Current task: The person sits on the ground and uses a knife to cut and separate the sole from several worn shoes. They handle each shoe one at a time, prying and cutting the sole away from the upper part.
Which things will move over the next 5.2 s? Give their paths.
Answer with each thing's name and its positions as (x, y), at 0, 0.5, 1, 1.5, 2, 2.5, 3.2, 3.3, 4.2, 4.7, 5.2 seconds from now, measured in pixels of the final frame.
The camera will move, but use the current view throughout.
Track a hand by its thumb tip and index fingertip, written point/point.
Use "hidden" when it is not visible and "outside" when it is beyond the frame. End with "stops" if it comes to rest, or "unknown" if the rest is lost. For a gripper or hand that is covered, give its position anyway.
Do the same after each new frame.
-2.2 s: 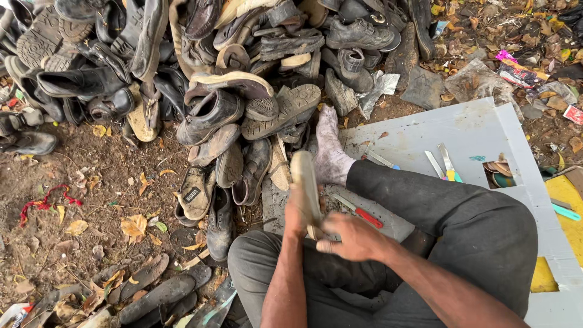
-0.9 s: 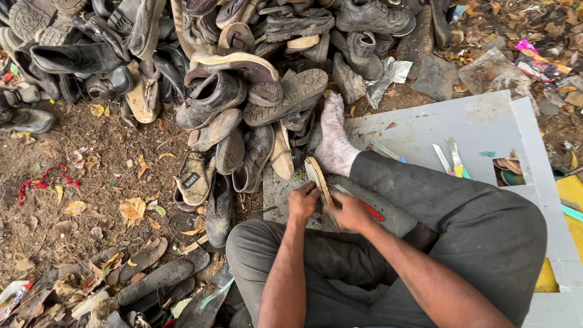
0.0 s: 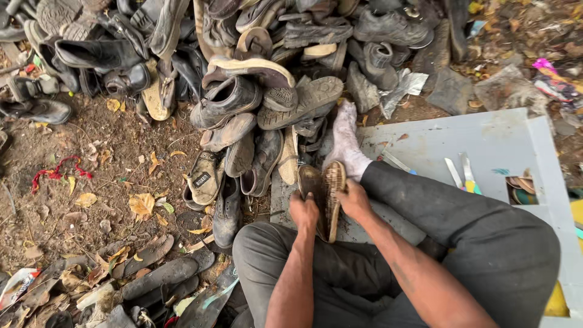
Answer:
red-handled knife: (370, 208) (366, 206) (354, 188) (331, 173) (327, 172) (330, 177) (354, 209) (365, 210) (346, 221) (351, 225) (397, 248)
flat cream shoe with brown underside: (312, 190) (322, 180) (313, 178) (311, 179) (321, 190) (327, 195) (326, 211) (325, 204) (320, 253) (313, 275) (306, 281)
left hand: (311, 189)/(302, 188) (323, 198)/(313, 186) (318, 189)/(311, 196) (316, 189)/(309, 194) (316, 168)/(311, 180) (317, 184)/(311, 194) (318, 204)/(316, 213) (319, 208)/(317, 216) (316, 259)/(313, 257) (317, 296)/(313, 291) (307, 304)/(303, 296)
right hand: (334, 188)/(341, 182) (376, 222)/(377, 221) (359, 198)/(357, 197) (339, 186)/(330, 174) (338, 186)/(329, 176) (340, 186)/(326, 180) (367, 212)/(346, 201) (375, 216)/(356, 207) (357, 223)/(337, 216) (374, 231)/(350, 219) (403, 245)/(382, 235)

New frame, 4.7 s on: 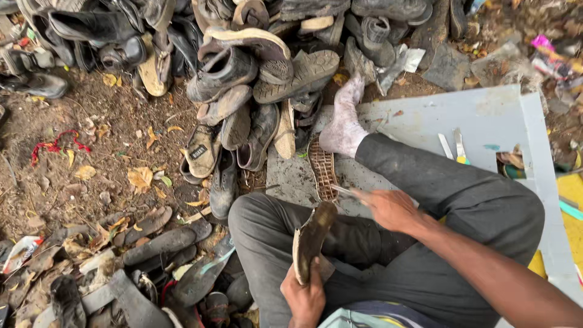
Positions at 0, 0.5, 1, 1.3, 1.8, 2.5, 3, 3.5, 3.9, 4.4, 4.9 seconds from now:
red-handled knife: (350, 193) (393, 215) (315, 204) (335, 183) (357, 190) (379, 163) (370, 176) (366, 167) (366, 165) (356, 165) (368, 152)
flat cream shoe with brown underside: (312, 240) (306, 247) (289, 249) (215, 255) hidden hidden hidden hidden hidden hidden hidden
brown grid-patterned sole: (323, 170) (323, 170) (323, 170) (323, 170) (323, 170) (260, 170) hidden hidden hidden hidden hidden
worn tan shoe: (225, 104) (225, 104) (225, 104) (225, 104) (225, 104) (225, 104) (244, 99) (245, 152) hidden hidden hidden
white lace-up sneaker: (286, 131) (286, 131) (286, 131) (286, 131) (286, 131) (286, 131) (286, 131) (286, 131) (286, 131) (293, 123) (316, 180)
left hand: (316, 258)/(313, 254) (307, 266)/(303, 261) (279, 272)/(269, 264) (221, 289)/(209, 277) (210, 275)/(200, 253) (228, 181)/(225, 172) (233, 116)/(214, 106) (190, 173)/(184, 164) (68, 173)/(75, 172) (304, 140)/(286, 137) (325, 207)/(327, 202)
right hand: (372, 203)/(349, 192) (400, 216)/(380, 208) (330, 219)/(318, 205) (351, 201)/(346, 186) (345, 195)/(353, 185) (369, 177)/(369, 174) (359, 182)/(360, 178) (359, 175)/(359, 169) (360, 174)/(360, 167) (358, 173)/(356, 170) (371, 165)/(368, 161)

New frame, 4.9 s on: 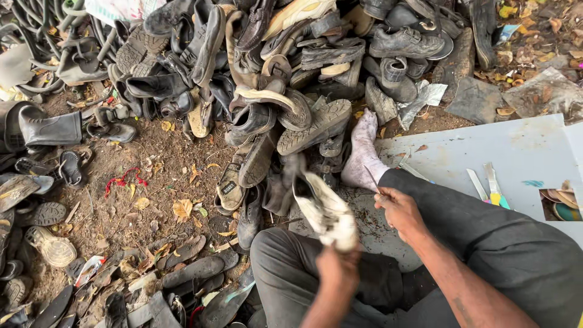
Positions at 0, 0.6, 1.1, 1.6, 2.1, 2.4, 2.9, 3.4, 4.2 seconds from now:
red-handled knife: (375, 183) (383, 199) (375, 193) (363, 214) (364, 214) hidden hidden hidden (344, 224)
white lace-up sneaker: (326, 210) (343, 218) (345, 202) (337, 196) (333, 192) (330, 189) (335, 188) (334, 187) (341, 197)
left hand: (334, 237)/(338, 231) (327, 225)/(326, 213) (349, 205)/(345, 200) (342, 215)/(341, 214) (340, 210)/(340, 211) (340, 215)/(340, 213) (336, 200)/(333, 194) (336, 205)/(334, 200) (343, 206)/(339, 201)
right hand: (378, 196)/(377, 192) (389, 203)/(385, 196) (383, 212)/(383, 202) (375, 226)/(374, 220) (369, 232)/(366, 223) (356, 225)/(356, 222) (371, 242)/(370, 240) (354, 229)/(353, 224) (344, 232)/(343, 233)

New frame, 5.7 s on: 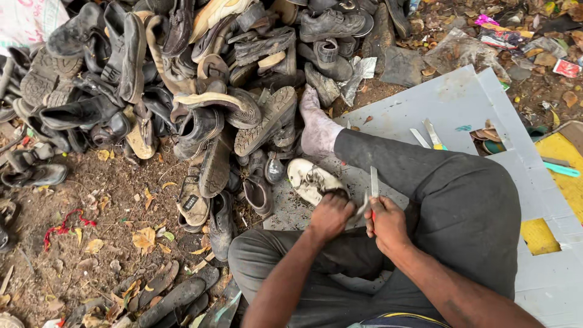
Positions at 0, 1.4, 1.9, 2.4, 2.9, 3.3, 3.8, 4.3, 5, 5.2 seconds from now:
red-handled knife: (374, 191) (346, 192) (338, 194) (332, 211) (332, 188) (324, 205) (313, 204) (315, 206) (323, 193) (323, 175)
white lace-up sneaker: (318, 184) (295, 190) (292, 187) (288, 186) (293, 197) (287, 197) (285, 188) (291, 185) stops
left hand: (351, 213)/(349, 208) (334, 187)/(327, 188) (328, 182)/(320, 183) (313, 175)/(313, 177) (317, 175)/(309, 180) (304, 178)/(295, 184) (294, 173)/(289, 180) (288, 169)/(278, 176) (309, 184)/(307, 194) (306, 183)/(305, 193)
right hand: (372, 201)/(365, 202) (350, 195)/(350, 195) (342, 201)/(343, 206) (332, 207)/(333, 208) (333, 191)/(332, 191) (324, 200)/(326, 202) (316, 208)/(318, 211) (320, 214)/(319, 216) (325, 195)/(329, 198) (327, 185)/(329, 186)

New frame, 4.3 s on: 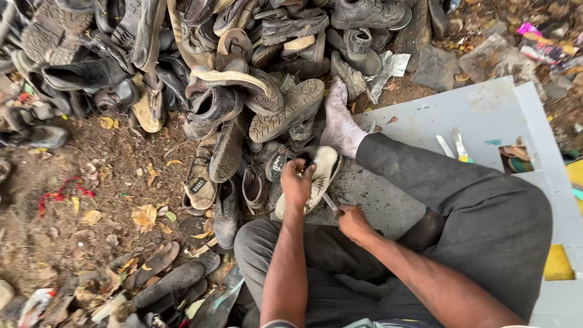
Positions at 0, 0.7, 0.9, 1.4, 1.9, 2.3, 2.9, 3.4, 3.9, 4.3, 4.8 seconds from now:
red-handled knife: (332, 204) (341, 191) (344, 174) (330, 186) (331, 192) (329, 200) (338, 202) (333, 219) (331, 231) (328, 233) (336, 232)
white lace-up sneaker: (312, 181) (312, 179) (310, 182) (310, 183) (306, 183) (302, 178) (296, 180) (297, 180) (297, 183) (298, 183) (324, 177)
left hand: (311, 164)/(300, 170) (327, 180)/(323, 190) (324, 180)/(321, 189) (323, 183)/(319, 192) (320, 179)/(324, 192) (310, 176)/(319, 187) (292, 175)/(298, 185) (296, 174)/(299, 183) (294, 175)/(300, 188) (289, 175)/(296, 187) (331, 207)/(318, 206)
right hand: (336, 213)/(334, 214) (342, 194)/(346, 197) (347, 184)/(349, 185) (337, 195)/(338, 194) (336, 201)/(337, 202) (332, 206)/(332, 212) (343, 213)/(345, 219) (336, 224)/(338, 232) (336, 235)/(333, 244) (329, 240)/(327, 246) (341, 237)/(343, 237)

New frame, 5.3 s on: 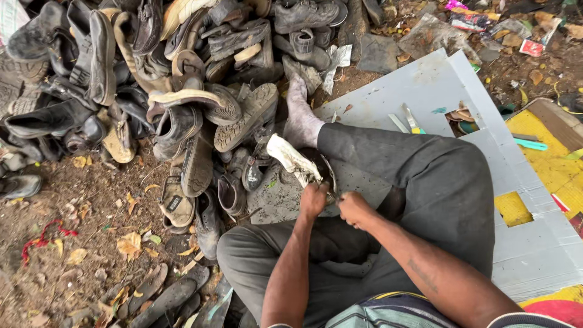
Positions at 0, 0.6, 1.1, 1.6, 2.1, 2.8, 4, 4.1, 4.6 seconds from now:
red-handled knife: (335, 198) (335, 211) (335, 210) (330, 192) (335, 202) (320, 172) (319, 169) (331, 189) (323, 213)
white lace-up sneaker: (300, 167) (298, 164) (299, 164) (297, 162) (295, 162) (285, 169) (283, 169) (282, 170) (288, 175)
left hand: (325, 184)/(320, 193) (323, 183)/(329, 185) (318, 181)/(317, 190) (316, 183)/(319, 192) (311, 182)/(311, 193) (302, 193)/(309, 197) (307, 207)/(306, 198) (305, 201)/(306, 198) (306, 200)/(306, 196)
right hand: (338, 204)/(339, 209) (333, 215)/(334, 221) (337, 215)/(337, 221) (338, 199)/(334, 195) (342, 210)/(336, 202) (324, 182)/(328, 179) (325, 186)/(323, 188) (339, 197)/(337, 197) (323, 219)/(324, 213)

